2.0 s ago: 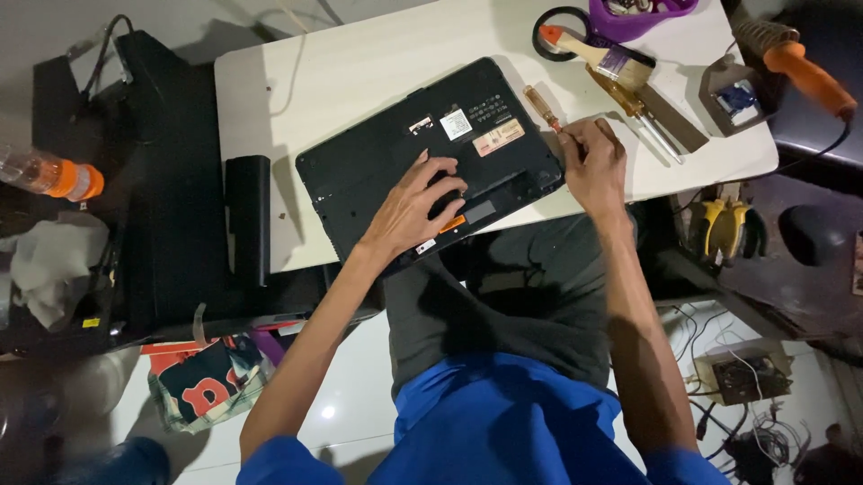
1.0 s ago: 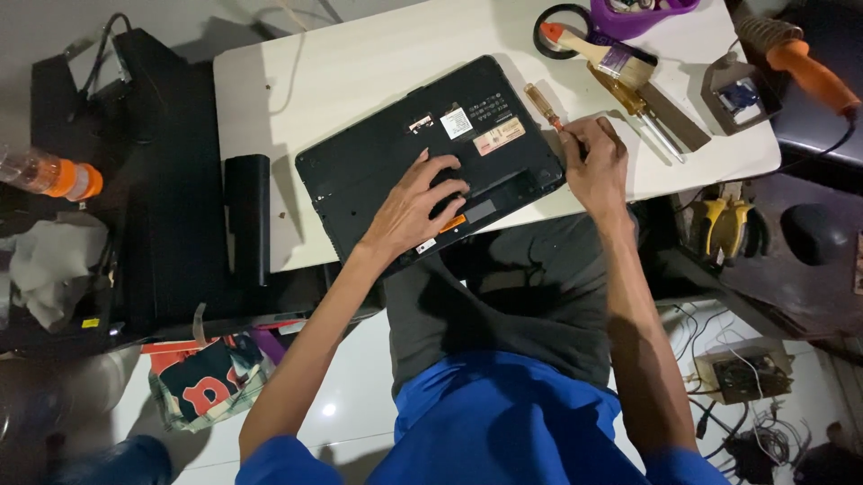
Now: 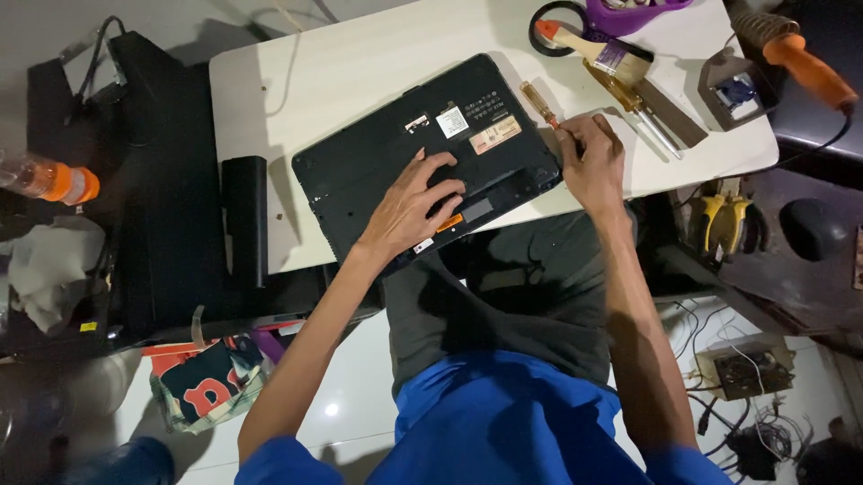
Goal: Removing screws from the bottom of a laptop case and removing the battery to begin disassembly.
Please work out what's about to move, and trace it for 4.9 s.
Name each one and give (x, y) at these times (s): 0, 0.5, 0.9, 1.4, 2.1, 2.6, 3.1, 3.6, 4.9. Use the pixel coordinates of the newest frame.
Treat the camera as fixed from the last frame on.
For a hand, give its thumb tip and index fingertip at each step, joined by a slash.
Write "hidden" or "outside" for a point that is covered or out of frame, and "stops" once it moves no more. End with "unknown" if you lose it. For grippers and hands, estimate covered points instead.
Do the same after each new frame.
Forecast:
left hand: (459, 198)/(466, 188) (459, 199)/(462, 191) (454, 189)/(438, 174) (463, 189)/(442, 176) (457, 199)/(458, 196) (458, 198)/(455, 201) (403, 170)/(414, 168) (348, 358)/(357, 369) (391, 409)/(400, 418)

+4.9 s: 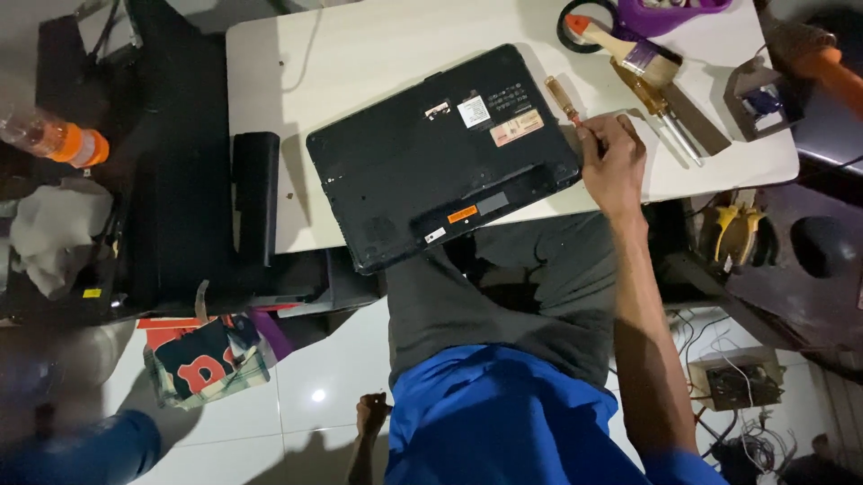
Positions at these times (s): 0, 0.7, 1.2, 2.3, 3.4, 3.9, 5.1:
left hand: (383, 398)/(391, 407) (378, 346)/(381, 338) (487, 228)/(482, 181) (472, 196)/(502, 158) (489, 188)/(491, 173) stops

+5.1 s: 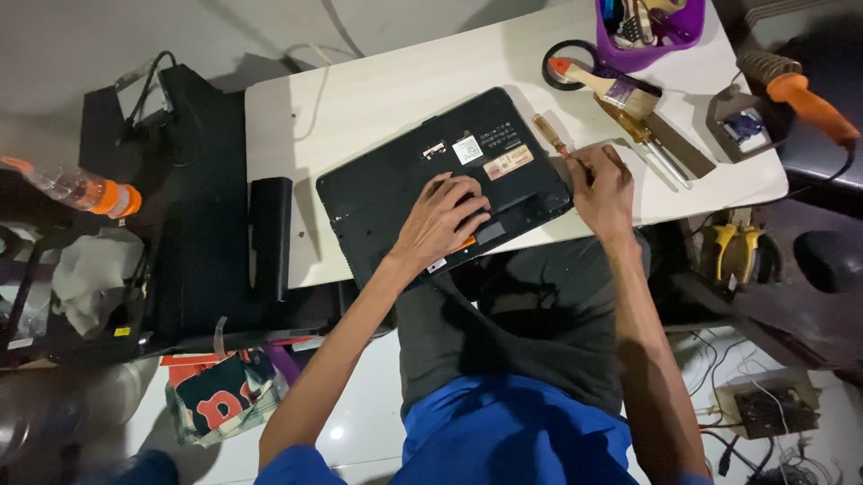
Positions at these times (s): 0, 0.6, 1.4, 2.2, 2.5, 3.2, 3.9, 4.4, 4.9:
small amber-handled screwdriver: (552, 136) (551, 136) (552, 137) (534, 117) (496, 111) (529, 109) (509, 112) stops
left hand: (489, 215)/(488, 201) (488, 215)/(487, 205) (488, 217)/(484, 208) (484, 219)/(490, 207) (484, 216)/(491, 203) (486, 219)/(473, 202) (490, 212)/(485, 208) (470, 189)/(467, 196) (510, 269)/(499, 274)
right hand: (569, 161)/(571, 159) (569, 160)/(572, 158) (571, 163)/(571, 159) (547, 145)/(548, 140) (498, 147)/(500, 141) (508, 149)/(503, 147) (499, 157)/(498, 145) (502, 153)/(499, 147) (506, 152)/(503, 145)

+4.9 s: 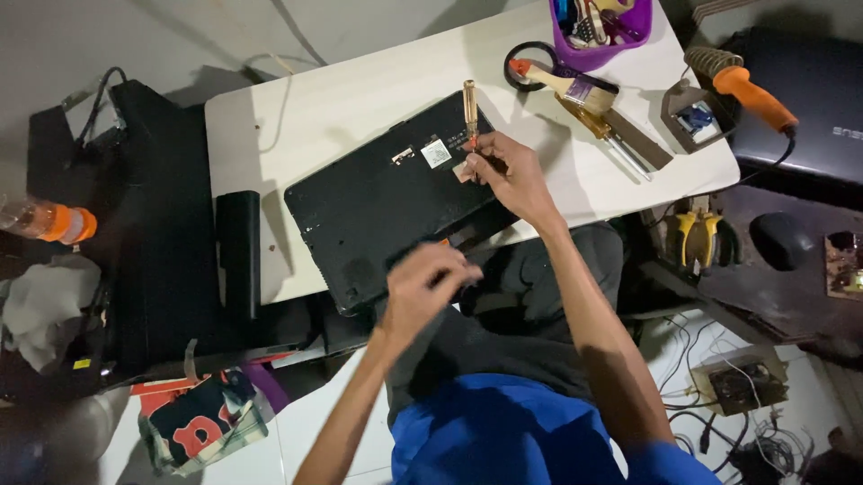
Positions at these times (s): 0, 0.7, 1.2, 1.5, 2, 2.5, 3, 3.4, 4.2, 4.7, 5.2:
small amber-handled screwdriver: (471, 113) (459, 322) (444, 341) (448, 349) (444, 349) (443, 356) (436, 349) (436, 352) (453, 350) (448, 318) (488, 324)
paintbrush with orange-tipped wooden handle: (566, 86) (566, 86) (566, 86) (559, 89) (518, 48) (575, 14) stops
black magnifying glass: (556, 71) (556, 71) (556, 71) (556, 71) (556, 71) (556, 71) (549, 75) (546, 75) (582, 161) (589, 160) (589, 160)
left hand: (478, 270)/(467, 276) (468, 321)/(465, 298) (451, 336)/(455, 337) (457, 342)/(465, 338) (458, 340)/(460, 335) (451, 348)/(456, 350) (448, 344)/(449, 345) (443, 347)/(442, 344) (462, 343)/(468, 342) (454, 315)/(460, 313) (487, 329)/(486, 322)
right hand: (467, 155)/(464, 148) (480, 343)/(475, 340) (486, 305)/(481, 296) (564, 109)/(579, 95) (525, 74)/(540, 67) (570, 48)/(574, 42) (549, 75)/(539, 53) (552, 79)/(539, 55) (585, 172)/(579, 158) (516, 287)/(493, 282) (524, 298)/(514, 307)

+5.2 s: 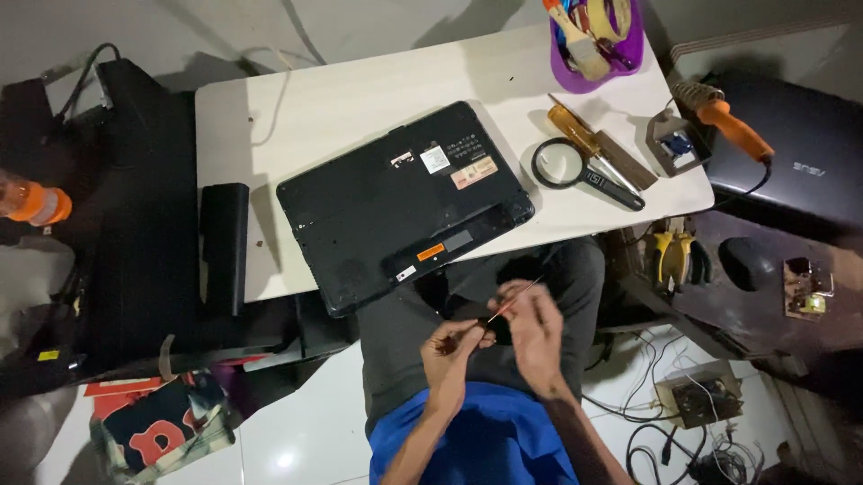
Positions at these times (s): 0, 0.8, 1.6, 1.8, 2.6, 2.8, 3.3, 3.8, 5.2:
small amber-handled screwdriver: (483, 325) (463, 328) (466, 347) (470, 343) (511, 244) (536, 140) (486, 127) (476, 133) (475, 135)
left hand: (480, 330)/(479, 323) (463, 330)/(464, 324) (464, 350)/(473, 346) (473, 346)/(472, 330) (441, 266)/(445, 250) (397, 197)/(398, 183) (400, 166)/(398, 144) (402, 165)/(411, 155) (402, 155)/(407, 155)
right hand: (521, 300)/(510, 308) (483, 331)/(476, 326) (474, 358)/(473, 355) (481, 352)/(476, 345) (491, 254)/(504, 276) (527, 147)/(503, 177) (461, 114)/(455, 112) (450, 123)/(446, 119) (446, 127)/(442, 126)

